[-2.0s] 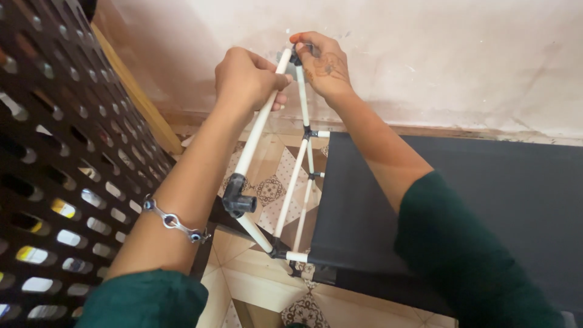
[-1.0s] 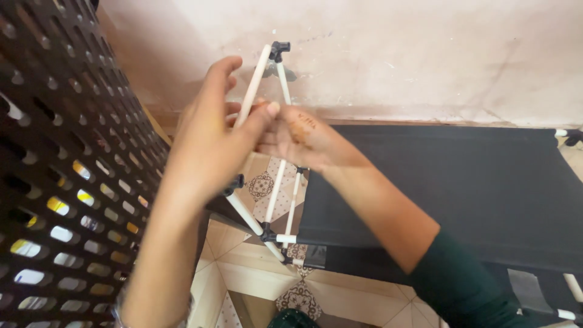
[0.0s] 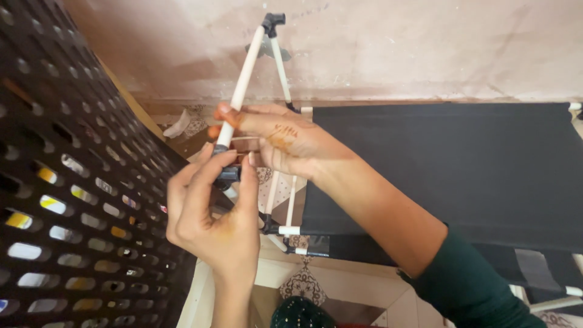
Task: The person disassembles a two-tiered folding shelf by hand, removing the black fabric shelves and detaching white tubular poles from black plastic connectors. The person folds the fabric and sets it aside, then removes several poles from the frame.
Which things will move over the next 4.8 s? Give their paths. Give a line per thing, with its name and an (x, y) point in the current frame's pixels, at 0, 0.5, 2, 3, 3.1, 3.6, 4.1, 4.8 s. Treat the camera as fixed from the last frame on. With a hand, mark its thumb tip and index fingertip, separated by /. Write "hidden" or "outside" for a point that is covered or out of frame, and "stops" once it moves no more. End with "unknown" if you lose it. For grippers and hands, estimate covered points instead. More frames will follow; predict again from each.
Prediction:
short white pole: (241, 87) (239, 88) (235, 77) stops
left hand: (248, 163)/(229, 152) (231, 166)/(219, 149) (235, 140)/(214, 141) (231, 148)/(195, 160) stops
right hand: (231, 114)/(217, 118) (234, 126)/(215, 112) (227, 108)/(209, 112) (220, 120)/(207, 122) (227, 123)/(208, 121) (220, 120)/(203, 111) (220, 118)/(212, 120) (223, 119)/(205, 113)

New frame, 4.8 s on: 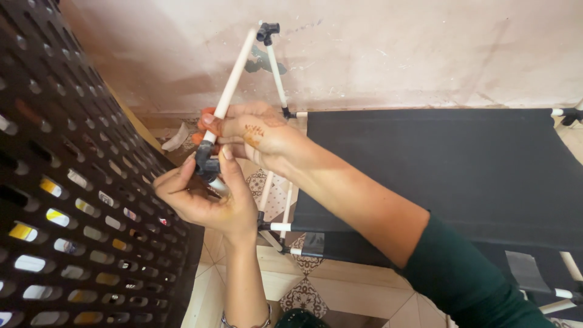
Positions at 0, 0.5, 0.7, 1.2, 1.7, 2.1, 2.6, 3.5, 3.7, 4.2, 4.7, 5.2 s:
short white pole: (231, 85) (231, 86) (228, 82) (230, 86) (228, 82) (226, 76) (276, 100) (436, 308) (431, 301) (471, 309) (455, 309) (446, 301)
left hand: (226, 153)/(193, 163) (224, 154)/(192, 162) (224, 153)/(193, 161) (217, 150)/(188, 159) (223, 151)/(190, 159) (221, 151)/(191, 159) (217, 150)/(186, 157) (427, 322)/(434, 313) (432, 323)/(421, 318) (443, 316)/(421, 315) outside/(436, 323) outside
right hand: (221, 125)/(205, 119) (210, 118)/(210, 134) (218, 116)/(217, 121) (209, 117)/(219, 122) (226, 118)/(206, 110) (214, 95)/(205, 97) (306, 152)/(286, 137) outside (465, 325)/(461, 326) (464, 316)/(466, 312) (452, 313)/(455, 310) (446, 317)/(449, 311)

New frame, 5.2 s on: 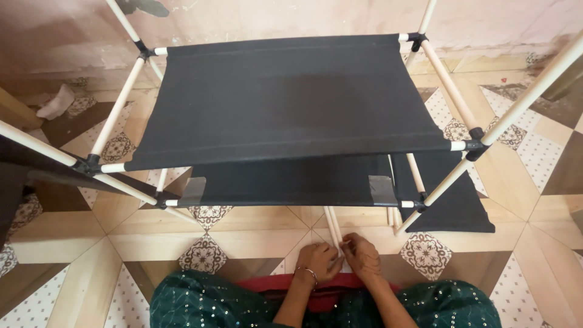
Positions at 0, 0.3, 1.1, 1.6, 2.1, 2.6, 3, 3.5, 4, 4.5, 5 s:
short white pole: (336, 230) (334, 229) (391, 232) stops
short white pole: (331, 230) (329, 229) (387, 233) stops
left hand: (340, 259)/(333, 259) (339, 256)/(332, 258) (461, 196)/(448, 200) outside outside outside (546, 99)/(548, 94) (563, 36)/(559, 16) outside outside outside
right hand: (341, 244)/(345, 239) (340, 246)/(343, 241) (531, 156)/(532, 142) (491, 154)/(513, 126) (484, 143)/(495, 120) (483, 145)/(492, 125) (503, 142)/(524, 113) (523, 109)/(511, 98) (499, 140)/(493, 120) (498, 136)/(491, 119) (499, 126)/(490, 114)

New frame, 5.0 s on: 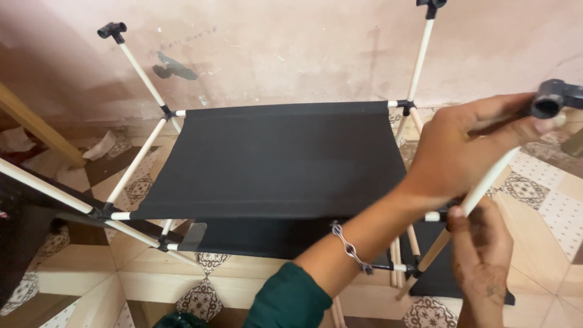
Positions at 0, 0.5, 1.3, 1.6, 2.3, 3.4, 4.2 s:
black plastic corner connector: (556, 98) (549, 99) (550, 95) (534, 90) (556, 99) (530, 86) (543, 83)
left hand: (532, 132)/(536, 113) (523, 119)/(546, 102) (552, 107)/(573, 76) (574, 115)/(524, 79) outside/(566, 86) outside/(525, 83) (561, 118)/(505, 106)
right hand: (461, 206)/(456, 192) (525, 144)/(486, 164) (517, 142)/(486, 161) (519, 142)/(483, 160) (511, 142)/(479, 161) (511, 146)/(478, 163) (527, 141)/(489, 157)

